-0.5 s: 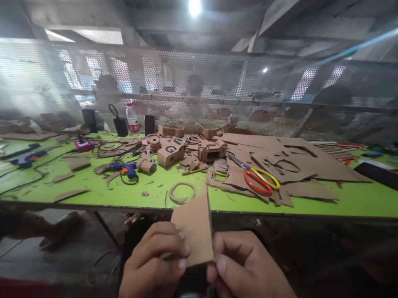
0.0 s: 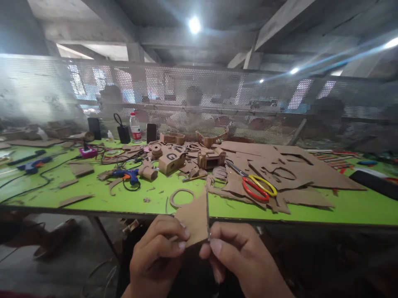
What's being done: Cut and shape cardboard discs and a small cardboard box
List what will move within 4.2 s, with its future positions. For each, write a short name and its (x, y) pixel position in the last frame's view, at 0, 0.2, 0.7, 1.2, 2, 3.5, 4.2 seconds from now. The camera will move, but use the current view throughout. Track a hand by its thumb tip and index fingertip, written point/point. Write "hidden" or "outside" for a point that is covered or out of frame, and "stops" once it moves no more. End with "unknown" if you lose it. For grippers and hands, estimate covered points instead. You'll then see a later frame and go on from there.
small taped cardboard piece: (194, 220) (195, 220) (202, 158) (207, 162) (206, 163) (202, 168) (193, 179)
left hand: (182, 240)/(180, 261) (184, 240)/(179, 260) (192, 167)/(194, 172) (204, 168)/(203, 172) (201, 173)/(202, 175) (203, 169)/(203, 171) (197, 158)/(202, 170)
right hand: (205, 242)/(206, 260) (203, 241)/(202, 261) (199, 172)/(198, 180) (206, 167)/(212, 173) (205, 172)/(208, 177) (205, 155)/(204, 148) (204, 154)/(200, 155)

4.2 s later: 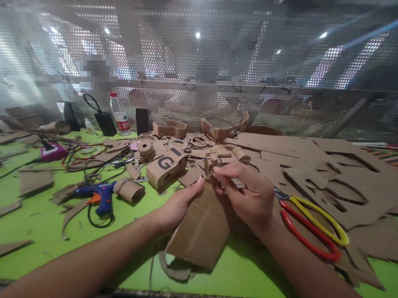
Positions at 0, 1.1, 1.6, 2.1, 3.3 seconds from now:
small taped cardboard piece: (200, 228) (211, 225) (217, 217) (214, 230) outside
scissors with red and yellow handles: (302, 219) (295, 213) (367, 290) hidden outside
left hand: (206, 177)/(214, 198) (213, 187)/(212, 190) (220, 191)/(218, 181) (220, 205)/(214, 199) (261, 267)/(238, 260)
right hand: (220, 173)/(214, 177) (308, 221)/(285, 194) (368, 264)/(305, 254) unknown

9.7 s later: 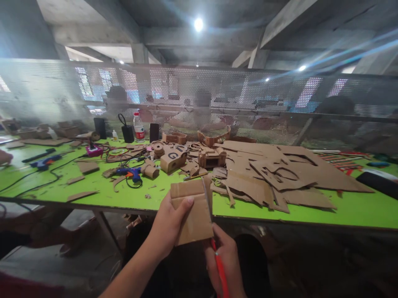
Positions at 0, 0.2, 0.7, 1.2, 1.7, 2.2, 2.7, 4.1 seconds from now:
small taped cardboard piece: (193, 211) (186, 204) (182, 192) (188, 196) (183, 209) (186, 212) (191, 227) (203, 242)
scissors with red and yellow handles: (213, 240) (220, 231) (253, 166) (254, 171) stops
left hand: (195, 194)/(190, 190) (189, 187)/(184, 185) (182, 180)/(181, 178) (180, 176)/(184, 167) (171, 175)/(176, 176) (178, 174)/(183, 176) (186, 185)/(204, 189) (198, 211)/(198, 208)
right hand: (199, 229)/(195, 234) (209, 217)/(207, 229) (251, 166)/(254, 162) (215, 199)/(209, 199) (191, 245)/(179, 242) (197, 246)/(186, 250) (203, 214)/(200, 216) (210, 228)/(204, 240)

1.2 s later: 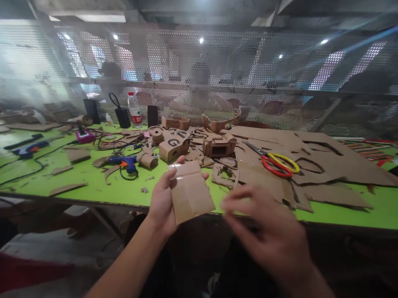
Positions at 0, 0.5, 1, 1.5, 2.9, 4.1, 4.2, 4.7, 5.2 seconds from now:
small taped cardboard piece: (191, 193) (185, 221) (188, 227) (197, 256) (217, 278) (219, 289) (220, 290) stops
left hand: (180, 169)/(186, 158) (167, 171)/(174, 171) (177, 170)/(184, 171) (189, 189)/(214, 191) (206, 226)/(206, 219) (209, 237)/(212, 237) (209, 238)/(210, 238) (199, 238)/(207, 246) (205, 240)/(210, 245)
right hand: (229, 204)/(221, 204) (196, 274)/(179, 276) (205, 277)/(189, 287) (215, 234)/(212, 240) (229, 261)/(218, 273) (230, 269)/(217, 268) (232, 270)/(216, 263) (231, 275)/(215, 265) (229, 277)/(218, 267)

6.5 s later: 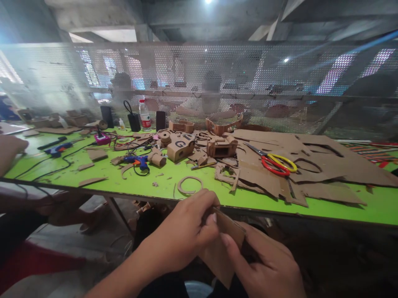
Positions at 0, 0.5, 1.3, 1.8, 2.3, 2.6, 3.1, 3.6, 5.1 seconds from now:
small taped cardboard piece: (220, 246) (222, 246) (217, 250) (219, 249) (220, 251) (220, 255) (221, 254) (223, 255) (226, 227)
left hand: (208, 218)/(213, 220) (209, 217)/(220, 218) (204, 221)/(212, 221) (213, 214)/(213, 223) (211, 216)/(211, 226) (209, 223)/(216, 225) (211, 217)/(216, 224) (208, 224)/(217, 227) (218, 206)/(214, 216)
right hand: (226, 232)/(214, 226) (226, 231)/(217, 231) (222, 235)/(214, 231) (225, 236)/(215, 233) (226, 236)/(217, 232) (225, 237)/(213, 230) (228, 237)/(217, 231) (225, 238)/(213, 229) (228, 229)/(225, 214)

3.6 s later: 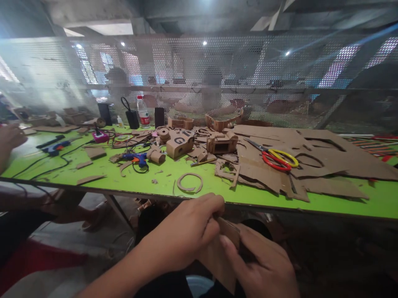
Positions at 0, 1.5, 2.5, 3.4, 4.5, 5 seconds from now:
small taped cardboard piece: (222, 252) (225, 224) (231, 217) (229, 221) (218, 241) (216, 241)
left hand: (207, 221)/(217, 224) (217, 203)/(213, 213) (221, 206)/(212, 220) (219, 211)/(221, 211) (206, 215)/(206, 227) (212, 214)/(205, 229)
right hand: (224, 235)/(212, 226) (227, 226)/(224, 211) (239, 222)/(232, 210) (230, 230)/(227, 211) (225, 223)/(212, 217) (221, 227)/(209, 218)

